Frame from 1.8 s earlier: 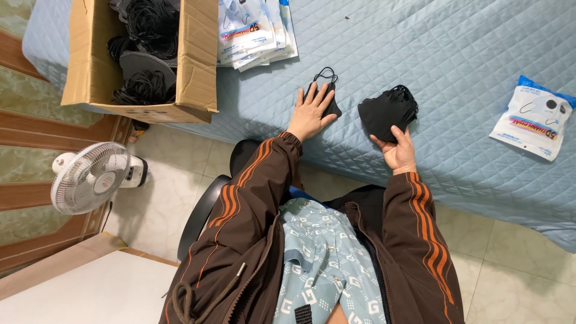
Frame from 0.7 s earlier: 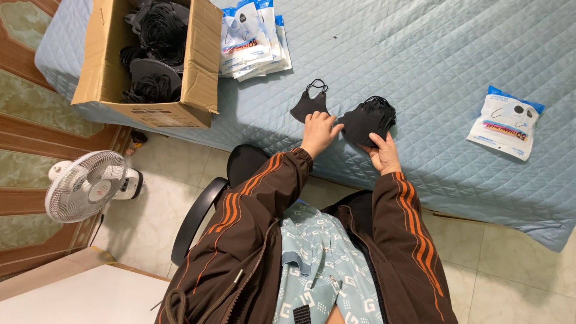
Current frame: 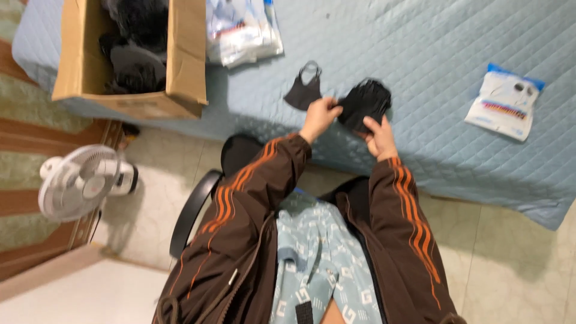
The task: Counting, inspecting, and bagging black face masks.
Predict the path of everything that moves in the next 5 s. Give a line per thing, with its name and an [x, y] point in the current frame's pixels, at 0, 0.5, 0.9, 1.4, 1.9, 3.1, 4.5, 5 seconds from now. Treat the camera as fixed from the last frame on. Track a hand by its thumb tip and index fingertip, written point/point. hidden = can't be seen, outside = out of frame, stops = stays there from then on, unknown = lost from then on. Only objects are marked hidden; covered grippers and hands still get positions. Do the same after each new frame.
black face mask: [358, 108] [352, 108] [348, 108] [337, 96] [329, 89] [314, 34] [302, 92] [303, 91]
left hand: [342, 112]/[338, 108] [332, 112]/[330, 107] [328, 111]/[327, 108] [322, 102]/[322, 98] [316, 87]/[316, 81] [294, 43]/[295, 31] [297, 100]/[287, 82] [304, 111]/[291, 80]

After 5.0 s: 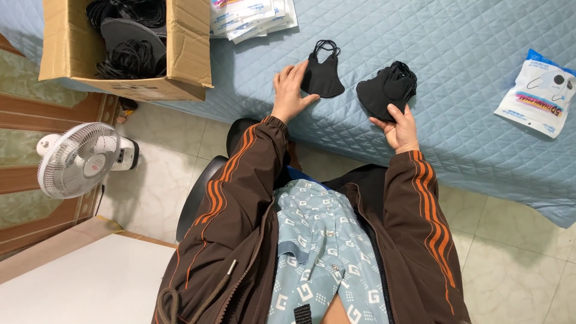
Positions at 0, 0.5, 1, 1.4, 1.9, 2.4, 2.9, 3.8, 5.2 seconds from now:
stack of black face masks: [386, 92] [385, 93] [385, 93] [387, 92] [388, 92] [388, 90] [385, 88] [379, 93] [417, 62]
black face mask: hidden hidden hidden hidden hidden hidden hidden [372, 95] [324, 39]
left hand: [319, 96]/[307, 61] [322, 97]/[307, 58] [325, 95]/[307, 58] [325, 99]/[304, 57] [318, 104]/[300, 74] [316, 105]/[302, 76] [302, 76]/[275, 71] [355, 101]/[351, 89] [300, 44]/[302, 41]
right hand: [389, 105]/[393, 91] [388, 105]/[392, 93] [389, 106]/[393, 92] [390, 104]/[395, 94] [392, 103]/[397, 93] [391, 102]/[395, 91] [387, 100]/[394, 87] [376, 106]/[383, 96] [420, 76]/[420, 71]

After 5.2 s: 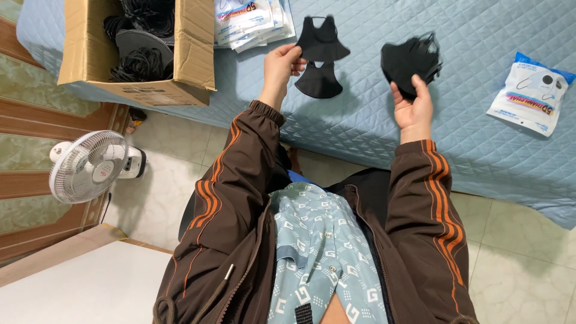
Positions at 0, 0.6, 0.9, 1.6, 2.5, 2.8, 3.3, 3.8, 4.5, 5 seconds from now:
stack of black face masks: [410, 65] [393, 89] [393, 90] [394, 91] [397, 91] [396, 91] [394, 92] [393, 91] [391, 92] [383, 96]
black face mask: [321, 42] [322, 13] [323, 40] [326, 55] [322, 78] stops
left hand: [299, 48]/[302, 46] [294, 24]/[295, 17] [301, 44]/[299, 35] [306, 62]/[308, 52] [307, 83]/[305, 73] [295, 74]/[296, 73] [312, 81]/[304, 63] [314, 96]/[303, 63] [311, 90]/[304, 59] [357, 102]/[352, 83]
right hand: [414, 77]/[414, 73] [396, 99]/[413, 95] [396, 100]/[407, 89] [397, 100]/[406, 89] [400, 100]/[406, 93] [400, 99]/[406, 92] [398, 100]/[404, 92] [397, 102]/[404, 91] [396, 102]/[401, 92] [390, 104]/[395, 97]

